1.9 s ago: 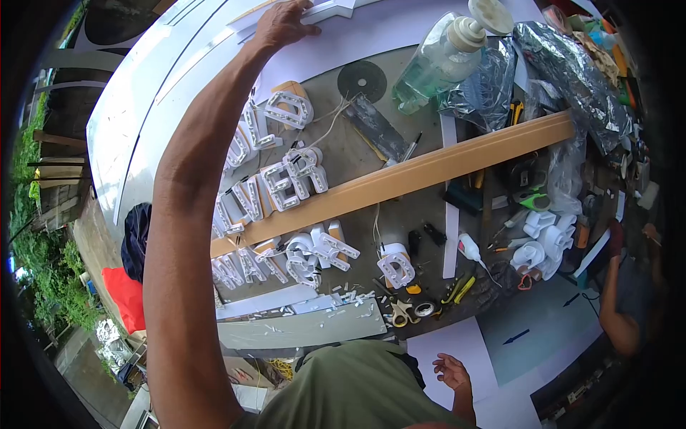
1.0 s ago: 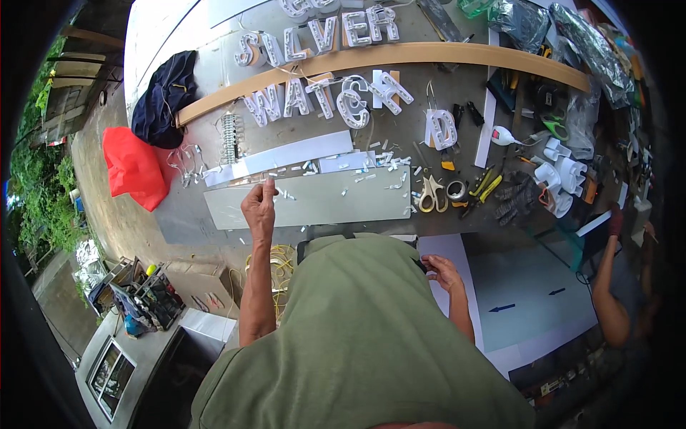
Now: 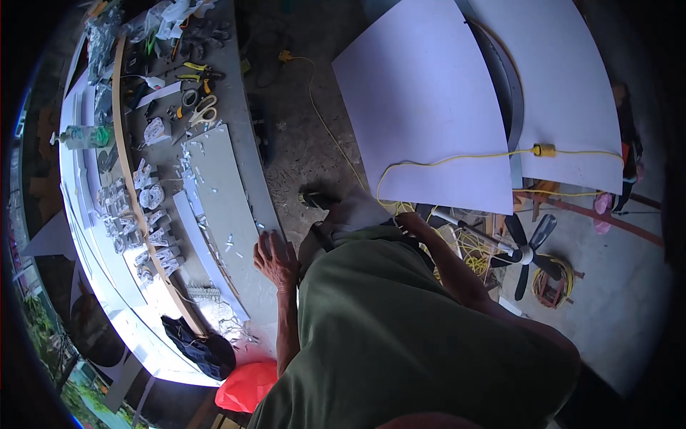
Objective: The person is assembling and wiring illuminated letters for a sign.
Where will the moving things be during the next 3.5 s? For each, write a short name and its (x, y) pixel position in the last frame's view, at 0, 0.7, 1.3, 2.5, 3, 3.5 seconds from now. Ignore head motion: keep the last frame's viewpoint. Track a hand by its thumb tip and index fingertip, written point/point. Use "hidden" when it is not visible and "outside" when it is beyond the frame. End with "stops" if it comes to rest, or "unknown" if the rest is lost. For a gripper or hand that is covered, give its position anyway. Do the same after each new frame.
left hand: (290, 246)/(274, 232) (279, 235)/(260, 221) (276, 234)/(256, 222) (488, 262)/(492, 247) (627, 245)/(640, 221) (648, 191)/(651, 182)
right hand: (394, 224)/(392, 223) (394, 310)/(388, 311) (434, 313)/(427, 313) (423, 352)/(419, 354) (506, 340)/(501, 337) (559, 287)/(555, 284)

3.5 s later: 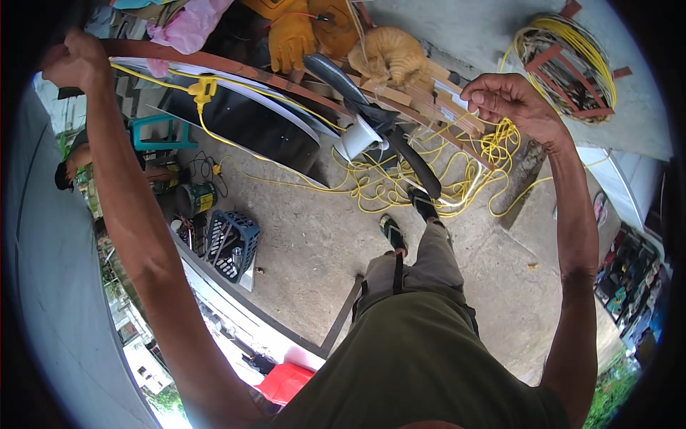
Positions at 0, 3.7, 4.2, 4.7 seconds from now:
black and silver power supply with grey cord: hidden (285, 8) (327, 2) outside
right hand: (469, 95)/(461, 99) outside outside outside

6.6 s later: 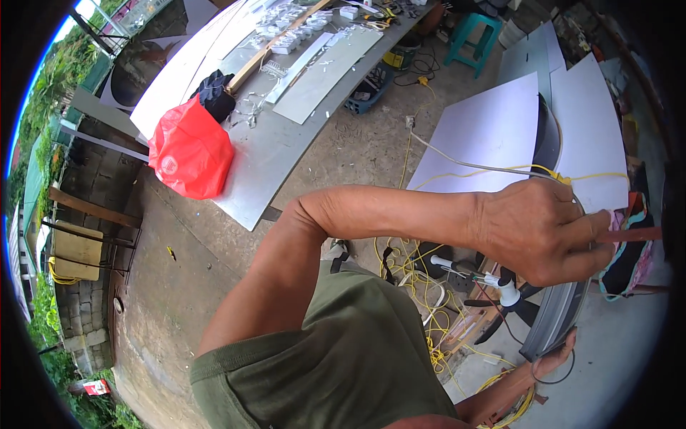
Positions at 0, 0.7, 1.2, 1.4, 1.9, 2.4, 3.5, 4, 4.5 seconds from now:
black and silver power supply with grey cord: (557, 313) (405, 77) (353, 51) (349, 46) (343, 51) stops
left hand: (575, 253)/(599, 245) (303, 95)/(307, 81) (303, 92)/(303, 89) (305, 87)/(304, 87) (298, 114)/(296, 112) (280, 124)/(283, 120) (271, 141)/(272, 142) (394, 104)/(396, 103) (418, 136)/(420, 136)
right hand: (567, 340)/(571, 324) (433, 84)/(425, 86) (369, 52)/(369, 57) (364, 48)/(364, 52) (359, 59)/(362, 56) (374, 83)/(374, 74) (405, 136)/(406, 142) (532, 140)/(530, 140) (609, 201)/(609, 201)

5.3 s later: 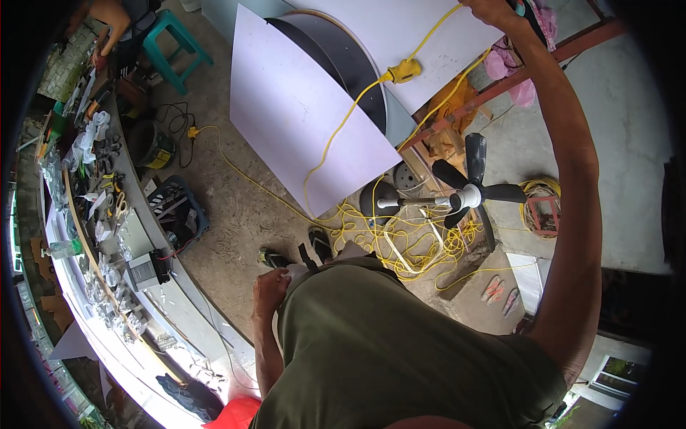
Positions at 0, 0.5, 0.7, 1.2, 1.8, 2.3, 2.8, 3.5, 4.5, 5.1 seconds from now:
yellow extension cord socket cube: (404, 71) (428, 78) (435, 93) (336, 200) (238, 261) (225, 296) (178, 320) (195, 334) stops
left hand: (288, 279)/(285, 271) (288, 272)/(287, 265) (291, 271)/(291, 263) (301, 243)/(318, 252) (250, 258)/(267, 262) (238, 300)/(229, 290) (167, 342)/(168, 340) (203, 353)/(203, 349) (233, 362)/(219, 355) (228, 364)/(236, 356)
right hand: (473, 4)/(469, 3) (512, 22)/(507, 14) (519, 32)/(514, 28) (387, 128)/(383, 126) (239, 276)/(234, 274) (172, 309)/(169, 310) (152, 319)/(150, 319) (204, 230)/(211, 235) (184, 246)/(186, 247) (182, 260)/(186, 270)

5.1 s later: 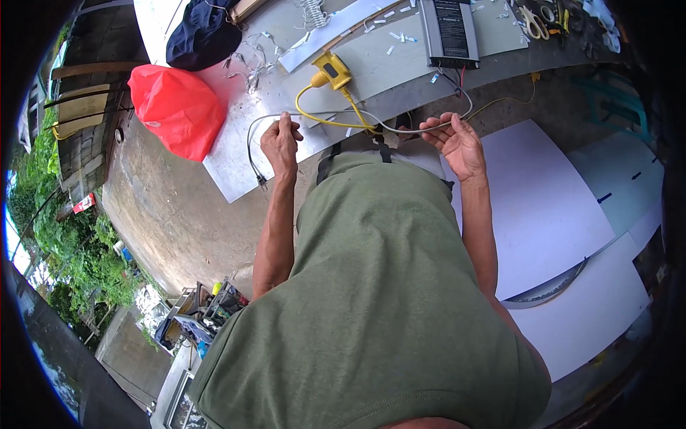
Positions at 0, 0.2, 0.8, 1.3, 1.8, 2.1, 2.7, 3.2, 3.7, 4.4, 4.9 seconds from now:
yellow extension cord socket cube: (332, 71) (332, 71) (336, 69) (305, 93) (278, 131) (284, 128) (286, 111) (288, 112) (283, 122) stops
left hand: (285, 114)/(297, 126) (306, 138)/(316, 155) (322, 87)/(314, 90) (298, 105)/(292, 110) (277, 157)/(272, 156) (278, 153)/(274, 151) (271, 128)/(272, 125) (288, 118)/(283, 114) (284, 136)/(281, 115) (286, 135)/(282, 117) (290, 139)/(284, 123)
right hand: (458, 117)/(444, 116) (476, 112)/(460, 110) (438, 106)/(440, 108) (386, 62)/(381, 60) (294, 111)/(295, 113) (306, 94)/(310, 99) (372, 73)/(358, 63) (332, 86)/(326, 83) (311, 102)/(314, 94) (303, 110)/(316, 110) (304, 112)/(320, 116)

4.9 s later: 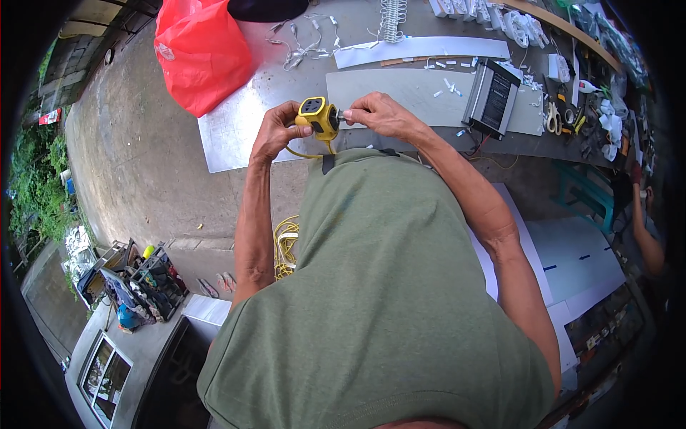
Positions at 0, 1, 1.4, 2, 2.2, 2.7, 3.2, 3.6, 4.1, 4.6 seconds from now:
yellow extension cord socket cube: (318, 117) (365, 122) (470, 168) (538, 217) (550, 190) (556, 111) (539, 107) (544, 111) stops
bundle of wired white LED modules: (392, 19) (392, 19) (392, 19) (392, 19) (392, 19) (392, 19) (392, 19) (392, 19) (392, 19) (377, 24)
left hand: (313, 133)/(311, 114) (352, 135)/(349, 115) (450, 176)/(448, 151) (534, 222)/(526, 208) (547, 190)/(540, 183) (553, 113)/(542, 103) (533, 108)/(520, 97) (513, 85)/(509, 78) (364, 24)/(314, 27) (363, 45)/(354, 41)
right hand: (343, 115)/(352, 124) (400, 152)/(408, 143) (409, 206)/(424, 190) (490, 231)/(503, 228) (514, 215)/(518, 211) (540, 138)/(540, 136) (517, 136)/(521, 134) (527, 142)/(531, 139) (526, 137)/(526, 133) (381, 28)/(396, 30)

